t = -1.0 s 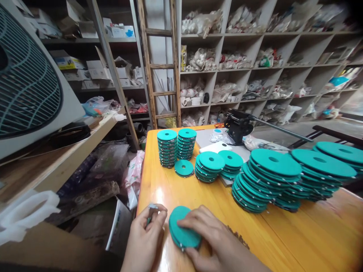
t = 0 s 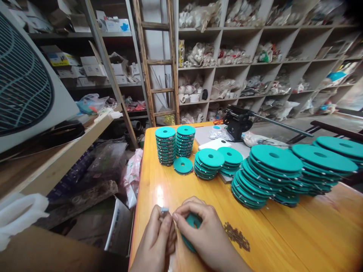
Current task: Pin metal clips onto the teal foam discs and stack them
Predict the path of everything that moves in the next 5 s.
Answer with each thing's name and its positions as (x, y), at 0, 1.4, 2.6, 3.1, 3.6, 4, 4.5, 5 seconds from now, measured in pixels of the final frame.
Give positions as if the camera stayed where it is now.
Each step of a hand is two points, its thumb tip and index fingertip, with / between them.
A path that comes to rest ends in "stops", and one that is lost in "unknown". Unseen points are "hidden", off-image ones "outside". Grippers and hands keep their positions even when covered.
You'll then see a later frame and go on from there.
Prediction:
small lighter-like tool with metal tip: (163, 212) (158, 210) (146, 205) (149, 212) (147, 210) (154, 212) (167, 214) (156, 208)
teal foam disc: (192, 230) (193, 226) (212, 154) stops
teal foam disc: (183, 165) (183, 165) (185, 162) (178, 215) (180, 223) (183, 238) (189, 235) (190, 238)
left hand: (171, 214)/(169, 217) (165, 211)/(163, 220) (155, 202)/(152, 215) (165, 208)/(165, 205) (164, 206)/(164, 213) (168, 208)/(166, 221) (170, 217)/(171, 223) (164, 208)/(160, 226)
right hand: (176, 216)/(173, 222) (180, 221)/(179, 228) (175, 174)/(176, 169) (176, 225)/(174, 216) (189, 241)/(175, 231) (172, 221)/(167, 226) (173, 214)/(170, 218) (174, 223)/(171, 230)

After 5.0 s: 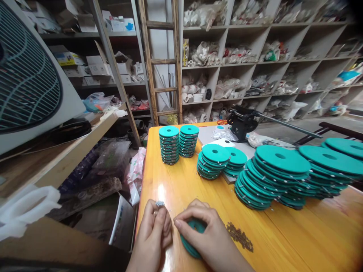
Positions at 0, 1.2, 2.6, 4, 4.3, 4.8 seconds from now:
small lighter-like tool with metal tip: (159, 205) (147, 200) (146, 197) (165, 206) (171, 211) (161, 204)
teal foam disc: (193, 235) (191, 225) (218, 149) stops
teal foam disc: (189, 130) (189, 130) (181, 167) (191, 246) (193, 246) (190, 244)
left hand: (167, 205)/(163, 223) (154, 200)/(151, 214) (152, 198)/(151, 208) (170, 209)/(169, 220) (179, 215)/(174, 224) (169, 205)/(163, 222)
right hand: (177, 220)/(174, 227) (187, 225)/(186, 232) (182, 178)/(179, 160) (176, 208)/(172, 213) (177, 210)/(175, 214) (179, 213)/(177, 221)

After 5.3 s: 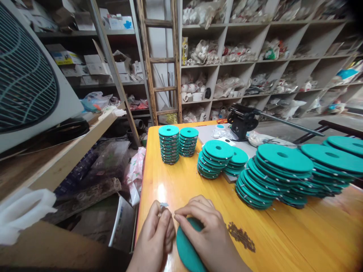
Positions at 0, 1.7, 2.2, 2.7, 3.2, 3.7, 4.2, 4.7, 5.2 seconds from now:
small lighter-like tool with metal tip: (163, 206) hidden (154, 200) (149, 200) (152, 208) (154, 207) (155, 206) (169, 210) (162, 207)
teal foam disc: (192, 245) (201, 194) (209, 176) (216, 160) (222, 145) stops
teal foam disc: (189, 132) (189, 132) (188, 131) (181, 135) (185, 215) (184, 225) (186, 236) (192, 236) (193, 243)
right hand: (179, 215)/(177, 221) (203, 212)/(199, 202) (194, 131)/(193, 129) (183, 144)/(182, 133) (190, 238)/(179, 213) (193, 249)/(178, 216) (174, 218)/(170, 220) (174, 211)/(173, 214) (176, 215)/(174, 221)

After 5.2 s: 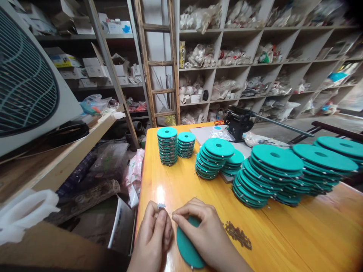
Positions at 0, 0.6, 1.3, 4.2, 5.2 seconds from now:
small lighter-like tool with metal tip: (161, 207) (163, 208) (163, 207) hidden (119, 168)
teal foam disc: (191, 243) (191, 243) (191, 242) (220, 142) (220, 142)
teal foam disc: (186, 137) (186, 137) (186, 137) (186, 137) (171, 160)
short stack of teal discs: (185, 146) (185, 146) (185, 146) (186, 145) (173, 172)
left hand: (164, 209)/(162, 227) (169, 210)/(164, 226) (169, 209)/(163, 227) (136, 157)/(137, 157) (126, 162)/(127, 162)
right hand: (175, 215)/(172, 221) (176, 216)/(172, 224) (176, 215)/(173, 222) (179, 149)/(186, 147) (169, 186)/(183, 165)

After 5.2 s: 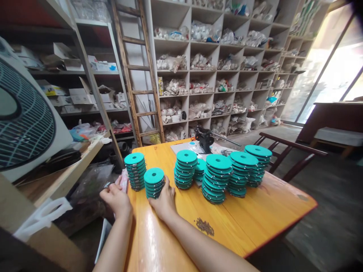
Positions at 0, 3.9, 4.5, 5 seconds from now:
small lighter-like tool with metal tip: (107, 187) hidden (144, 235) (136, 235)
teal foam disc: (154, 175) (166, 236) (168, 236) (166, 240)
short stack of teal discs: (155, 185) (142, 199) stops
right hand: (152, 198)/(163, 178) (156, 236)/(153, 243) (159, 239)/(154, 242) (160, 245)/(158, 249)

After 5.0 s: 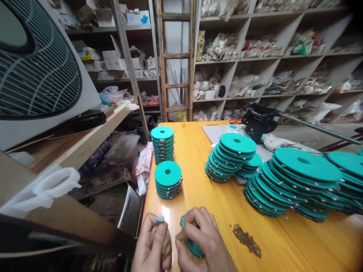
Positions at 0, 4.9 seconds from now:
teal foam disc: (193, 235) (196, 176)
teal foam disc: (167, 173) (200, 244)
left hand: (164, 221)/(161, 233) (169, 225)/(165, 240)
right hand: (185, 239)/(183, 244) (185, 232)/(182, 241)

